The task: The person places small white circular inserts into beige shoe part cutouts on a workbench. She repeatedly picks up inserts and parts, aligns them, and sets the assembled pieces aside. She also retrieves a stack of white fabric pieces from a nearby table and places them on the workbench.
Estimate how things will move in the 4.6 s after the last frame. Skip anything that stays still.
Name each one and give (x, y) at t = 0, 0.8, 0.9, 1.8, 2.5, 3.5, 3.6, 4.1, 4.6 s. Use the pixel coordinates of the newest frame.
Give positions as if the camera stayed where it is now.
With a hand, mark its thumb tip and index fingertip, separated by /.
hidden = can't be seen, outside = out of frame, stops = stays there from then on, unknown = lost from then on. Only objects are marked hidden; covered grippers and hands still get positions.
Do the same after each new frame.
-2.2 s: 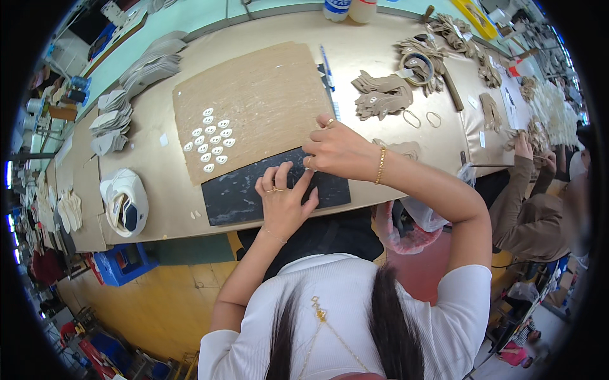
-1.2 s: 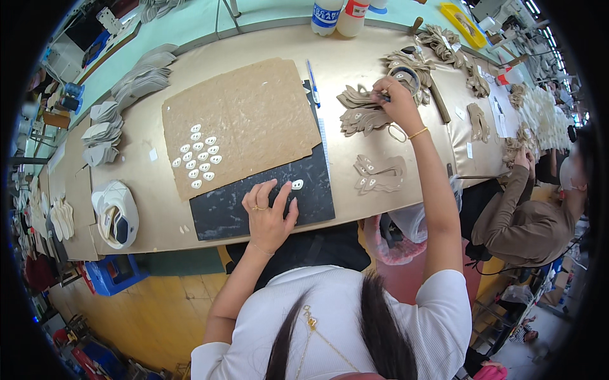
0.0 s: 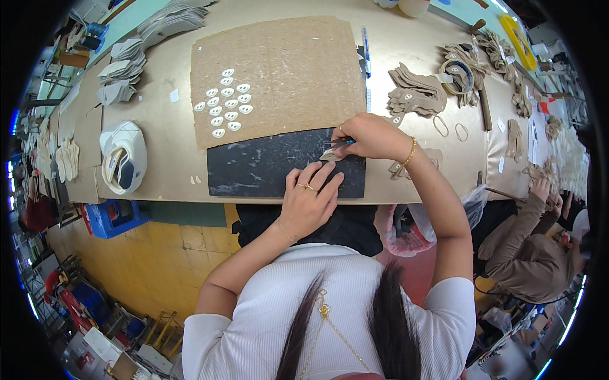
small dark thread snips with blue handle: (342, 142) (341, 140) (342, 139) (344, 140) (357, 178) (350, 179) (351, 177) (348, 172) (386, 150)
wavy beige shoe strip: (334, 155) (333, 155) (333, 155) (335, 152) (348, 139) stops
left hand: (333, 194)/(340, 175) (335, 194)/(343, 173) (336, 194)/(343, 172) (338, 195)/(342, 174) (338, 197)/(341, 177) (329, 190)/(333, 173) (329, 190)/(333, 172) (327, 189)/(331, 172) (320, 167)/(323, 152)
right hand: (339, 155)/(339, 144) (340, 153)/(339, 146) (340, 153)/(337, 143) (344, 151)/(336, 135) (361, 179)/(343, 160) (356, 173)/(339, 154) (356, 172)/(339, 153) (354, 167)/(333, 153) (372, 142)/(365, 129)

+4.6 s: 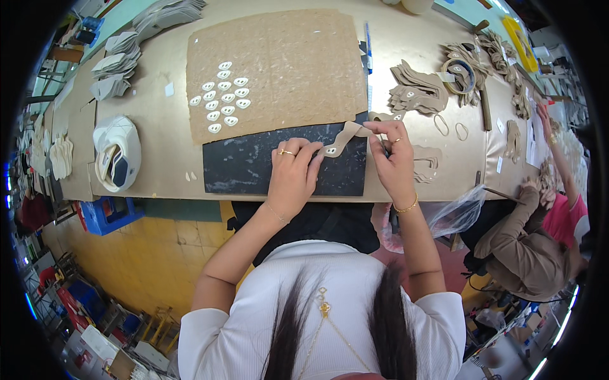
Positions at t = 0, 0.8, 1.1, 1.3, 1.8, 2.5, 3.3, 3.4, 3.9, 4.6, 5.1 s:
small dark thread snips with blue handle: (385, 147) (384, 146) hidden hidden hidden (453, 174) (435, 169) (439, 169) (370, 125) (250, 75) (260, 71)
wavy beige shoe strip: (348, 132) (344, 131) (340, 130) (339, 128) (357, 144) (413, 140) (406, 151) (400, 148) (416, 148) hidden hidden
white oval two-hole insert: (241, 82) (241, 82) (241, 82) (241, 82) (241, 82) (241, 82) (241, 82) (241, 82) (241, 82) (241, 82) (253, 77)
left hand: (318, 163)/(321, 148) (327, 177)/(337, 160) (331, 176)/(338, 162) (330, 173)/(335, 164) (338, 190)/(340, 177) (314, 164)/(318, 142) (307, 164)/(311, 147) (307, 165)/(311, 148) (309, 163)/(313, 146) (294, 161)/(288, 138) (301, 160)/(292, 134)
right hand: (372, 139)/(365, 126) (368, 135)/(371, 141) (358, 135)/(359, 139) (356, 131)/(359, 136) (377, 140)/(382, 144) (444, 165)/(441, 151) (422, 163)/(426, 160) (423, 157)/(423, 159) (436, 153)/(443, 155) (262, 69)/(257, 70) (248, 71)/(252, 72)

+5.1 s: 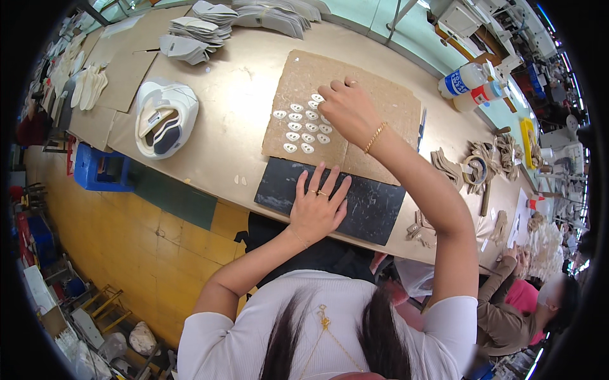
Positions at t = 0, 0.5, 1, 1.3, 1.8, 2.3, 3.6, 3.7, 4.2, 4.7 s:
small dark thread snips with blue handle: (342, 116) (348, 115) (369, 122) (341, 125) (339, 129) (344, 128) (367, 195) (368, 200) (377, 197) (384, 193)
brown cardboard sheet: (343, 116) (356, 127) (376, 144) (351, 136) (349, 135) (352, 133) (356, 110) stops
white oval two-hole insert: (337, 119) (346, 120) (366, 128) (338, 131) (339, 132) (343, 133) (369, 207) (370, 207) (367, 204) (358, 206)
left hand: (342, 202)/(346, 179) (343, 201)/(343, 174) (347, 199)/(345, 174) (339, 214)/(345, 190) (342, 213)/(344, 191) (343, 213)/(345, 191) (342, 206)/(353, 193) (346, 220)/(359, 209) (349, 223)/(357, 209) (344, 222)/(351, 206)
right hand: (330, 111)/(332, 113) (347, 107)/(351, 111) (373, 116)/(370, 120) (344, 119)/(344, 123) (340, 121)/(342, 125) (351, 122)/(348, 126) (372, 201)/(368, 198) (374, 199)/(370, 194) (378, 197)/(373, 193) (389, 202)/(388, 189)

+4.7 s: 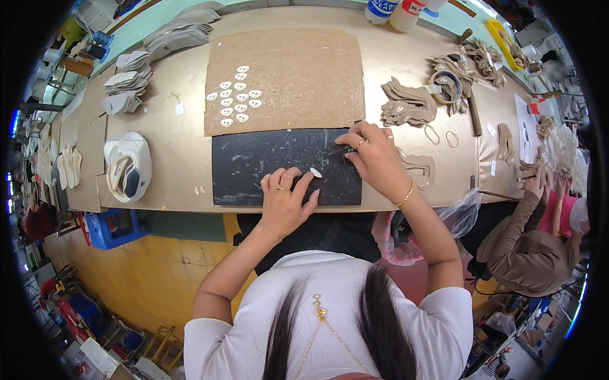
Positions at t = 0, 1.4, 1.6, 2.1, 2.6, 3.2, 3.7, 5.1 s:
small dark thread snips with blue handle: (340, 149) (338, 162) (338, 159) (408, 89) (402, 84) (445, 117) (352, 157) (338, 159)
wavy beige shoe strip: hidden hidden hidden hidden (395, 87) (430, 107) (335, 165) (323, 171)
left hand: (313, 193)/(311, 175) (337, 206)/(325, 181) (333, 207)/(327, 186) (313, 191)/(320, 176) (307, 187)/(314, 176) (308, 187)/(317, 177) (307, 195)/(313, 182) (324, 208)/(334, 187)
right hand: (350, 157)/(341, 143) (333, 166)/(337, 156) (330, 166)/(336, 154) (403, 91)/(404, 86) (404, 91)/(403, 86) (428, 107)/(429, 101) (340, 164)/(342, 159) (330, 169)/(332, 160)

